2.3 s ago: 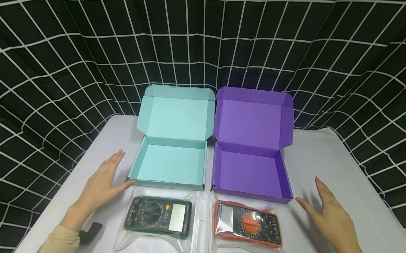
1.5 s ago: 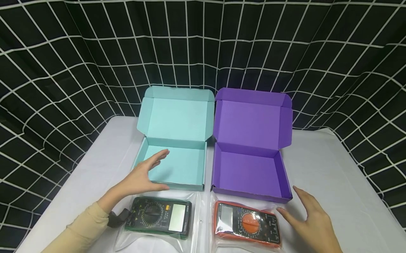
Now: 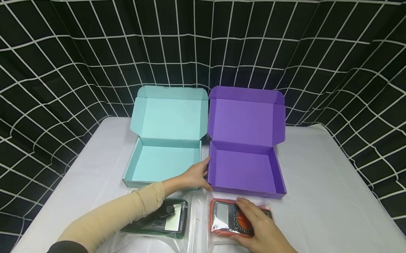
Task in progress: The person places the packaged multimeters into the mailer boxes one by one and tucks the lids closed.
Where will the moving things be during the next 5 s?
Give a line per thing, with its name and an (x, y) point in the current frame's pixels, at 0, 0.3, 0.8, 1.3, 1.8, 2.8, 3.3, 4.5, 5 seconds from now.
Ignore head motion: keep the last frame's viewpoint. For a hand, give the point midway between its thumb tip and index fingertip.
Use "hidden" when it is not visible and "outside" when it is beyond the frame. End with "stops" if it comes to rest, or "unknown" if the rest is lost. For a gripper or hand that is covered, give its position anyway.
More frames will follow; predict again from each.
red multimeter in plastic bag: (240, 220) (240, 220) (239, 219) (239, 219) (239, 220) (249, 221) (259, 209) (255, 178) (251, 165)
right hand: (236, 218) (235, 220) (236, 219) (236, 219) (236, 222) (245, 220) (259, 207) (255, 177) (251, 165)

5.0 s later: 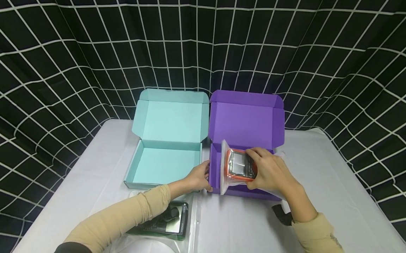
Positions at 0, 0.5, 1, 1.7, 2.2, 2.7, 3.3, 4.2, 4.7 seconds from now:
red multimeter in plastic bag: (251, 167) (245, 161) (242, 164) (239, 167) stops
purple mailer box: (244, 148) (244, 148) (244, 148) (244, 148) (244, 148) (244, 148) (245, 150) (246, 151) (248, 158)
left hand: (215, 175) (216, 175) (215, 175) (215, 175) (218, 169) (213, 139) (219, 130) (215, 137) (214, 141)
right hand: (251, 167) (244, 159) (241, 164) (238, 167) (237, 166) (290, 126) (291, 131) (292, 145) (294, 156)

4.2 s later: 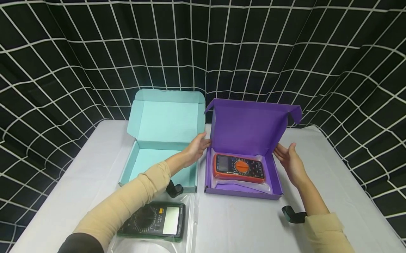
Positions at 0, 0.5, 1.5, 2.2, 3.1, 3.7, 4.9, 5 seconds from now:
purple mailer box: (243, 150) (244, 157) (245, 162) (245, 165) (245, 170) (244, 172) stops
left hand: (212, 136) (210, 141) (210, 145) (208, 135) (209, 157) (210, 169) (210, 188) (210, 188)
right hand: (289, 143) (291, 154) (315, 140) (305, 150) (302, 172) (292, 178) (290, 193) (290, 193)

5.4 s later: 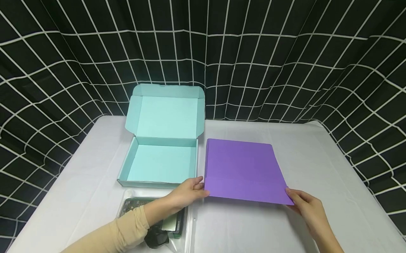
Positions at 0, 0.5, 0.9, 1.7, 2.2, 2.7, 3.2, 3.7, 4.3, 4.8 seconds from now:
left hand: (209, 186) (209, 187) (210, 189) (211, 180) (211, 184) (210, 185) (206, 181) (206, 181) (210, 184) (210, 176)
right hand: (288, 192) (289, 195) (288, 194) (284, 190) (282, 187) (282, 190) (281, 191) (281, 192) (283, 190) (287, 178)

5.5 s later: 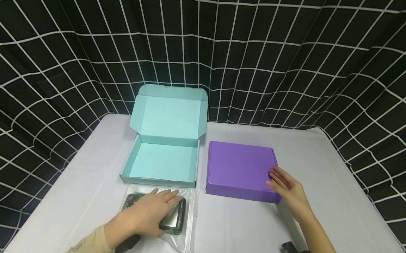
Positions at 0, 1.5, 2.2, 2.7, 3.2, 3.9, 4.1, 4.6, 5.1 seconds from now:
green multimeter in plastic bag: (155, 213) (154, 212) (154, 212) (154, 212) (154, 212) (151, 220) (147, 227) (148, 228) (144, 206)
left hand: (175, 215) (163, 216) (163, 216) (163, 217) (163, 216) (160, 222) (165, 233) (161, 231) (151, 204)
right hand: (276, 174) (199, 168) (196, 171) (196, 171) (196, 172) (196, 171) (196, 171) stops

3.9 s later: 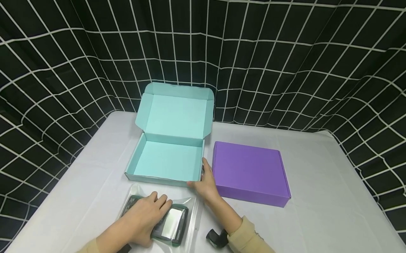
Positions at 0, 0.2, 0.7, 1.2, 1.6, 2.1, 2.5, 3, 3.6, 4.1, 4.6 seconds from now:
green multimeter in plastic bag: (154, 219) (151, 226) (151, 227) (149, 205) (152, 188) (159, 164) (162, 147) (166, 140) (167, 148) (167, 153) (168, 156)
left hand: (164, 221) (168, 232) (164, 230) (155, 204) (158, 188) (163, 164) (166, 148) (170, 143) (172, 150) (171, 155) (174, 160)

